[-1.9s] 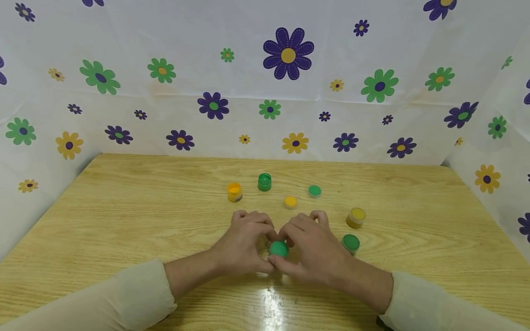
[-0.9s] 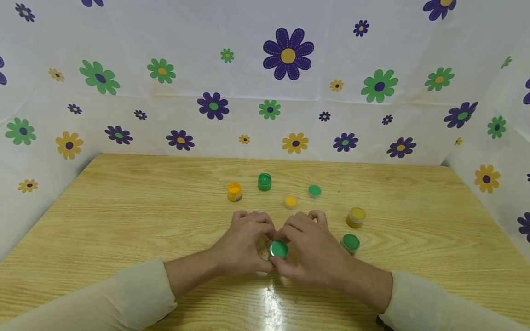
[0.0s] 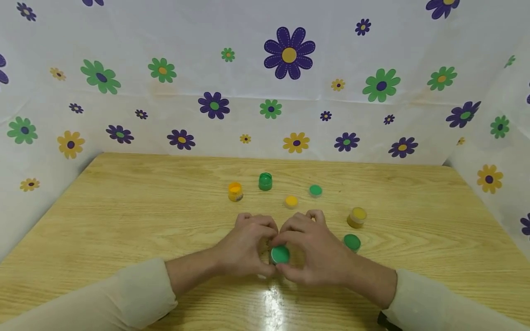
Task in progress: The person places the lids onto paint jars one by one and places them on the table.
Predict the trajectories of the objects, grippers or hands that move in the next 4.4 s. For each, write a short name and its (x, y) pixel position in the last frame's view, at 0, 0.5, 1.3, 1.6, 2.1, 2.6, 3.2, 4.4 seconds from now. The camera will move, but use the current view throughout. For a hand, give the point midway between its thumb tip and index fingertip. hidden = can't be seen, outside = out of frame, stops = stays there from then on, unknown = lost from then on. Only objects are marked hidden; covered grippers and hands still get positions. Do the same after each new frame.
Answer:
green paint jar with lid: (280, 255) (279, 251) (285, 243) (290, 241) stops
yellow paint jar: (235, 191) (235, 191) (235, 191) (235, 191) (235, 191) (237, 193) (244, 203) (272, 233)
yellow jar lid: (291, 200) (291, 200) (291, 200) (291, 200) (291, 200) (291, 203) (291, 216) (280, 219)
left hand: (271, 255) (272, 252) (271, 245) (256, 219) (231, 189) (231, 194) (239, 202) (267, 231)
right hand: (266, 251) (267, 247) (274, 237) (277, 232) (284, 200) (282, 208) (279, 216) (270, 217)

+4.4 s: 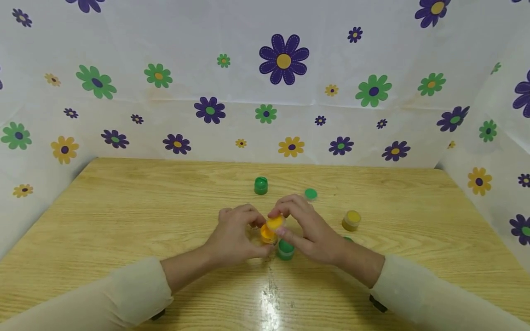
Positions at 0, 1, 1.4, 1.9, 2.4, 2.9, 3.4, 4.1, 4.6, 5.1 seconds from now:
yellow jar lid: (275, 222) (271, 234) (272, 233) (272, 236) (272, 232) (271, 234) stops
right hand: (266, 220) (259, 231) stops

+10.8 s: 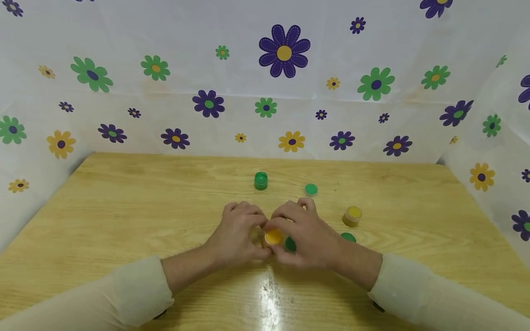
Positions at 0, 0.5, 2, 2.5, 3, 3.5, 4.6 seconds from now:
yellow paint jar: (272, 243) (273, 241) (281, 235) stops
green paint jar: (261, 180) (261, 180) (261, 180) (262, 181) (263, 196) (261, 217) (264, 240)
green jar lid: (311, 188) (311, 188) (311, 188) (312, 189) (310, 205) (285, 211) (270, 234)
left hand: (264, 238) (264, 238) (248, 188) (255, 184) (256, 198) (256, 218) (259, 237)
right hand: (262, 234) (262, 233) (287, 202) (301, 191) (296, 206) (272, 209) (258, 230)

